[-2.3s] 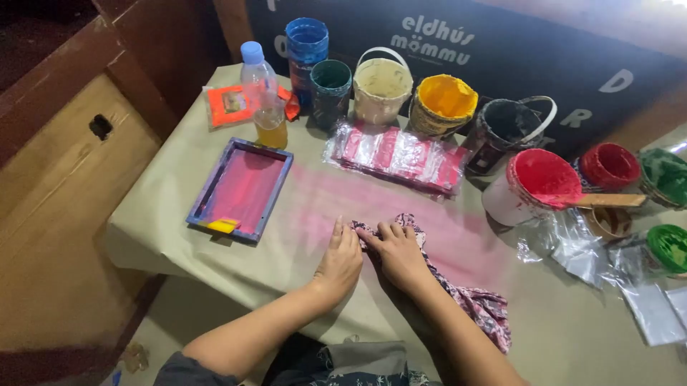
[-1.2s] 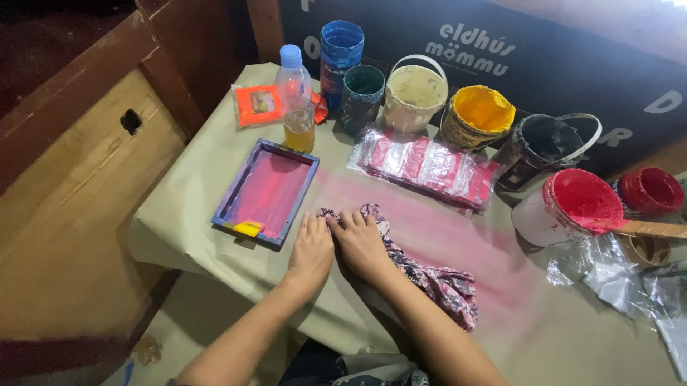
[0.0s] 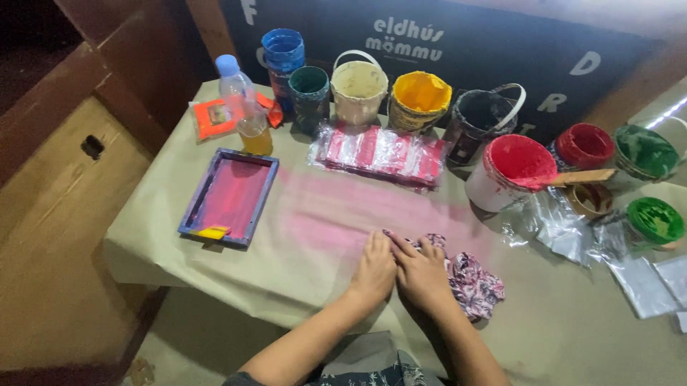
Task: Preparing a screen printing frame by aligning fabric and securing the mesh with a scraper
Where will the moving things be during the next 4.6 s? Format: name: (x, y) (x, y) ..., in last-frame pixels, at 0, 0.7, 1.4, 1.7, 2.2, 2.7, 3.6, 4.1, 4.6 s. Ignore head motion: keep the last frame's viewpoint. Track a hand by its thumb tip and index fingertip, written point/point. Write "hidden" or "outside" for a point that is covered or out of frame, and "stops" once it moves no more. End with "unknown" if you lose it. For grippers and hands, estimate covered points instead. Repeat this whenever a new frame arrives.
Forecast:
pink and black patterned rag: (464, 277) (534, 306) (487, 298) (452, 287) (393, 261) (376, 251) (498, 282) (505, 301) (505, 288)
left hand: (390, 261)/(388, 245) (452, 289)/(458, 267) (390, 264)/(398, 247) (357, 254)/(363, 236) (306, 243)/(308, 228) (296, 213)/(295, 205) (427, 232)/(428, 221) (421, 258)/(429, 241) (422, 222)/(429, 214)
right hand: (400, 268)/(390, 246) (476, 287)/(463, 258) (419, 267)/(400, 248) (380, 255)/(368, 243) (317, 240)/(309, 230) (301, 226)/(296, 204) (437, 237)/(431, 218) (444, 272)/(434, 247) (451, 237)/(436, 216)

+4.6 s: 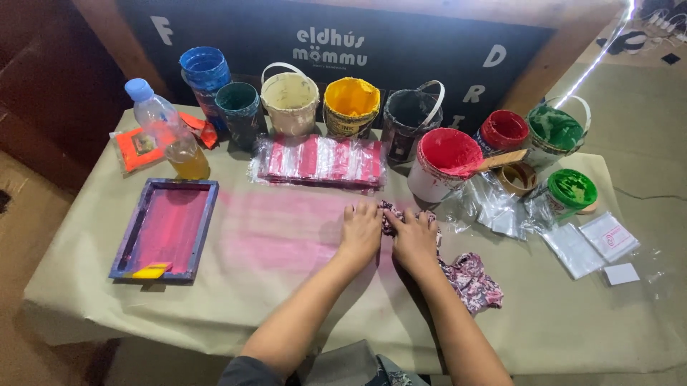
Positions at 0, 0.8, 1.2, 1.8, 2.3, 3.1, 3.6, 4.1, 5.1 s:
pink and black patterned rag: (456, 273) (459, 276) (462, 274) (457, 293) (370, 280) (328, 245) (311, 243) stops
small yellow scraper: (151, 270) (151, 270) (151, 270) (151, 270) (151, 270) (159, 256) (163, 247) (196, 238) (225, 169)
left hand: (374, 223)/(380, 214) (377, 225)/(382, 217) (386, 213)/(389, 210) (367, 272)/(372, 251) (282, 262)/(281, 242) (170, 281)/(173, 265) (153, 260)/(146, 259) (191, 252)/(186, 253) (235, 244)/(236, 234)
right hand: (402, 233)/(386, 215) (402, 239)/(387, 221) (406, 237)/(395, 214) (393, 281)/(372, 255) (293, 263)/(281, 246) (275, 226)/(257, 212) (229, 242)/(210, 240) (212, 243)/(209, 241) (238, 167)/(233, 165)

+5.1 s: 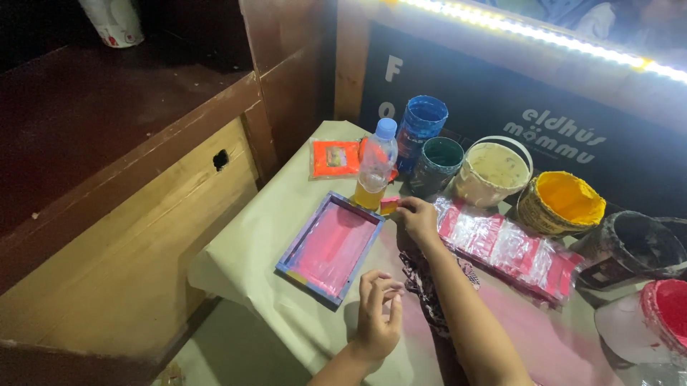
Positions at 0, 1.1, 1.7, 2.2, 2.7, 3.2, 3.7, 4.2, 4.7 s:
pink and black patterned rag: (435, 306) (435, 306) (435, 306) outside outside outside outside outside outside
blue screen printing frame: (332, 248) (333, 247) (356, 284) (381, 293) (522, 316) (537, 328) (543, 329) (546, 330) (552, 334)
left hand: (393, 295)/(399, 287) (334, 309)/(306, 274) (290, 288)/(285, 277) (324, 258)/(317, 248) (453, 266)/(457, 259) (473, 266)/(482, 260) (475, 270)/(481, 262) (478, 270)/(486, 265) (481, 272)/(492, 268)
right hand: (399, 208)/(396, 204) (395, 227)/(385, 220) (428, 246)/(414, 235) (438, 298)/(434, 281) (605, 350)/(608, 321) (630, 366)/(621, 340) (505, 329)/(503, 299) (541, 340)/(542, 307) (493, 337)/(491, 299)

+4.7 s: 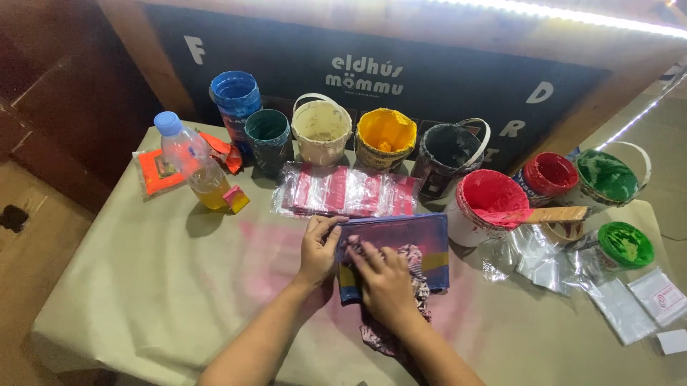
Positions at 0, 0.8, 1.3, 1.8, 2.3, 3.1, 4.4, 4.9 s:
pink and black patterned rag: (399, 306) (388, 317) (393, 309) (391, 313) (394, 312) (394, 315) (401, 315) (404, 312)
left hand: (338, 227)/(347, 219) (351, 232)/(351, 223) stops
right hand: (367, 277)/(353, 247) (390, 262)/(385, 228) (385, 259)/(373, 233) (390, 259)/(379, 232) (382, 262)/(368, 234) (402, 255)/(387, 229) (400, 256)/(388, 234) (385, 264)/(369, 240)

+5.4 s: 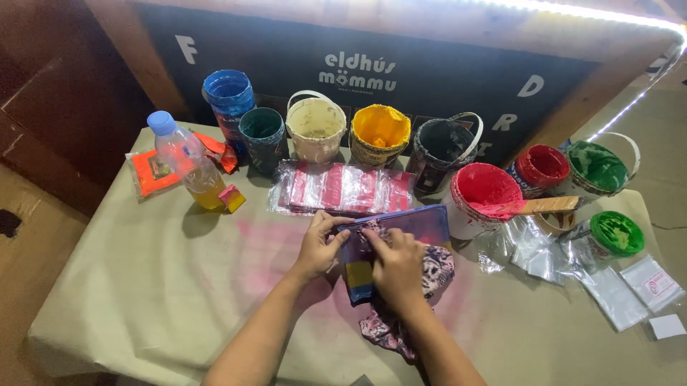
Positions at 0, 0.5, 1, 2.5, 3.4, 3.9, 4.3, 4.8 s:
blue screen printing frame: (395, 253) (395, 253) (394, 253) (383, 244) stops
left hand: (350, 231)/(354, 219) (350, 231)/(353, 219) (350, 231)/(354, 219) (333, 220)/(339, 212) (331, 220)/(334, 211) (333, 221)/(332, 206) (331, 221)/(328, 203) (329, 221)/(326, 203)
right hand: (380, 257)/(366, 235) (382, 256)/(368, 233) (395, 250)/(386, 227) (395, 259)/(387, 228) (374, 273)/(357, 260) (393, 262)/(383, 238) (415, 254)/(403, 237) (394, 275)/(382, 266)

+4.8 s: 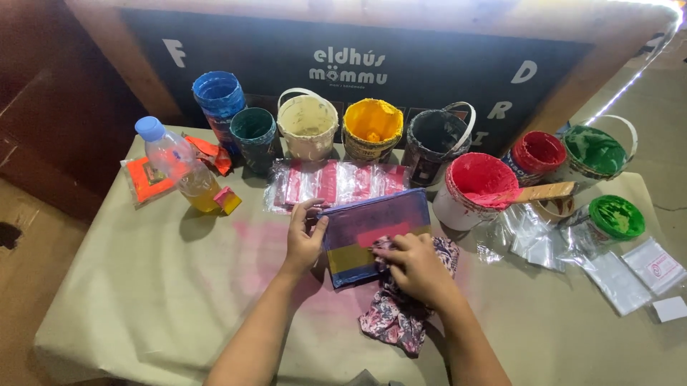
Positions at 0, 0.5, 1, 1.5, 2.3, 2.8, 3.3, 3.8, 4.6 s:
left hand: (325, 217)/(321, 200) (330, 218)/(327, 202) (333, 219)/(333, 206) (331, 220)/(329, 204) (333, 220)/(331, 207) (333, 221)/(331, 206) (334, 221)/(332, 206) (334, 221)/(332, 206) (342, 228)/(336, 206)
right hand: (393, 269)/(380, 260) (375, 262)/(363, 233) (401, 243)/(400, 210) (422, 236)/(420, 208) (369, 251)/(357, 232) (395, 239)/(388, 221) (406, 235)/(403, 215) (416, 231)/(410, 212) (417, 232)/(416, 212)

